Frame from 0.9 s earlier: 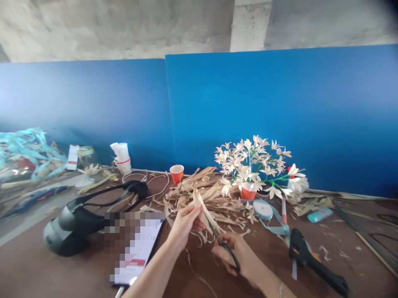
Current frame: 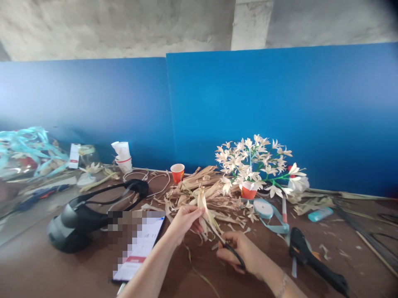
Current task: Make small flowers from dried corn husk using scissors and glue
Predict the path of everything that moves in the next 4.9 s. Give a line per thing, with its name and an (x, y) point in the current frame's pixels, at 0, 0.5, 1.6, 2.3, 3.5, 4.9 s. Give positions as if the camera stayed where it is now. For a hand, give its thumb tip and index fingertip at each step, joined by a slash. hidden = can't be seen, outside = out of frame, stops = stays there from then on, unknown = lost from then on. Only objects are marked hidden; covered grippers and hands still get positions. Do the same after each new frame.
black-handled scissors: (226, 245) (227, 251) (228, 253) (228, 251) stops

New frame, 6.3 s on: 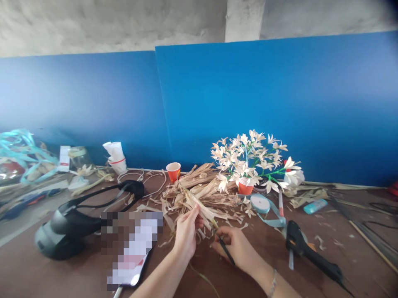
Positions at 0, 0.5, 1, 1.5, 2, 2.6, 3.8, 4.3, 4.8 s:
black-handled scissors: (223, 245) (222, 245) (224, 237) (224, 239) (225, 240) (229, 235) (226, 237) (222, 245) (215, 246)
pale dried corn husk piece: (197, 206) (197, 206) (197, 203) (202, 205) (202, 206) (198, 205) (196, 206) (189, 205) (194, 210)
left hand: (199, 204)/(200, 214) (200, 204)/(201, 212) (197, 201)/(196, 213) (204, 206)/(202, 216) (204, 206)/(203, 217) (203, 205)/(201, 207) (202, 206)/(197, 207) (188, 198)/(188, 208) (191, 204)/(196, 212)
right hand: (210, 247)/(217, 246) (209, 247)/(216, 246) (217, 247)/(221, 247) (217, 249)/(221, 248) (217, 249)/(221, 247) (217, 235)/(221, 227) (216, 236)/(218, 227) (213, 247)/(214, 242) (202, 253)/(209, 250)

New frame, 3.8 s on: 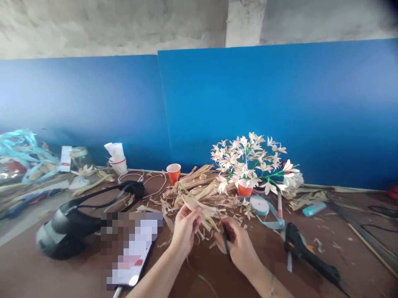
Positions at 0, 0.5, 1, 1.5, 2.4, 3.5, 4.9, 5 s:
black-handled scissors: (225, 238) (221, 247) (214, 247) (213, 242) (215, 240) (232, 226) (217, 241) (217, 241)
pale dried corn husk piece: (196, 207) (189, 207) (194, 211) (196, 215) (200, 215) (205, 213) (197, 208) (197, 208)
left hand: (202, 207)/(197, 208) (188, 199)/(188, 209) (191, 205)/(196, 213) (195, 208)/(199, 214) (201, 208)/(201, 216) (211, 211)/(210, 217) (200, 202)/(201, 208) (200, 202)/(201, 209)
right hand: (215, 237)/(217, 229) (212, 248)/(213, 244) (201, 255)/(208, 251) (201, 247)/(207, 248) (203, 241)/(210, 244) (218, 228)/(222, 225) (206, 244)/(213, 251) (207, 245)/(213, 251)

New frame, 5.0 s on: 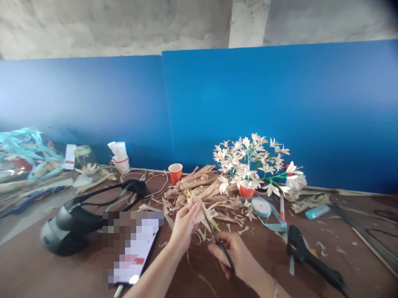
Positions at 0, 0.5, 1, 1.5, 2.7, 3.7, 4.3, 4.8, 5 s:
right hand: (208, 245)/(214, 252) (209, 247)/(215, 252) (211, 249)/(216, 253) (214, 249)/(218, 251) (212, 247)/(216, 251) (213, 248)/(217, 252) (211, 255)/(214, 254) stops

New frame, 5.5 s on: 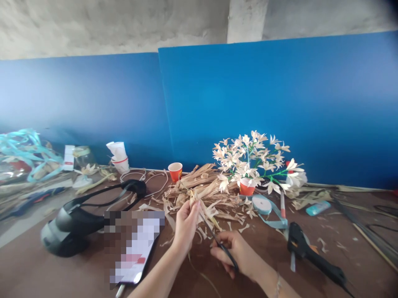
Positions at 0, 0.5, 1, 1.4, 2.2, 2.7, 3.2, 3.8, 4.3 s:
black-handled scissors: (220, 244) (220, 244) (221, 245) (220, 245) (220, 242) (226, 238) (226, 239) stops
left hand: (201, 202)/(199, 210) (199, 202)/(199, 207) (198, 203)/(199, 210) (199, 204)/(199, 213) (200, 204)/(200, 212) (201, 203)/(202, 207) (204, 209)/(204, 212) (203, 211)/(204, 215) (205, 212)/(203, 217)
right hand: (210, 250)/(214, 252) (210, 251)/(215, 252) (208, 249)/(213, 252) (208, 248)/(214, 251) (209, 246)/(215, 249) (218, 245)/(221, 248) (219, 249)/(221, 251) (220, 252)/(222, 253) (221, 252)/(223, 253)

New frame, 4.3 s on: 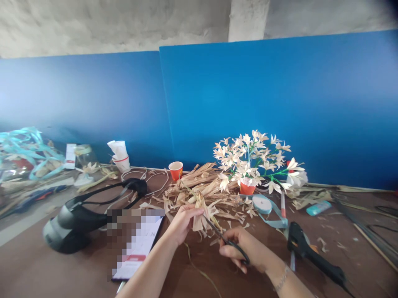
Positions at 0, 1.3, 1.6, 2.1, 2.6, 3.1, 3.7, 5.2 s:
black-handled scissors: (227, 240) (232, 232) (234, 229) (223, 239) (224, 239) (224, 237) (223, 236) (228, 246)
pale dried corn husk piece: (200, 213) (214, 214) (220, 222) (198, 206) (204, 208) (201, 208) (198, 204) (200, 207)
left hand: (205, 211)/(203, 215) (215, 211)/(219, 215) (225, 225)/(222, 230) (198, 201)/(195, 209) (205, 203)/(201, 215) (205, 204)/(205, 209) (204, 202)/(202, 210) (204, 206)/(203, 216)
right hand: (220, 250)/(223, 252) (220, 229)/(222, 215) (226, 224)/(227, 217) (213, 241)/(215, 242) (213, 241)/(215, 243) (213, 238)/(216, 244) (212, 238)/(215, 246) (217, 246)/(221, 254)

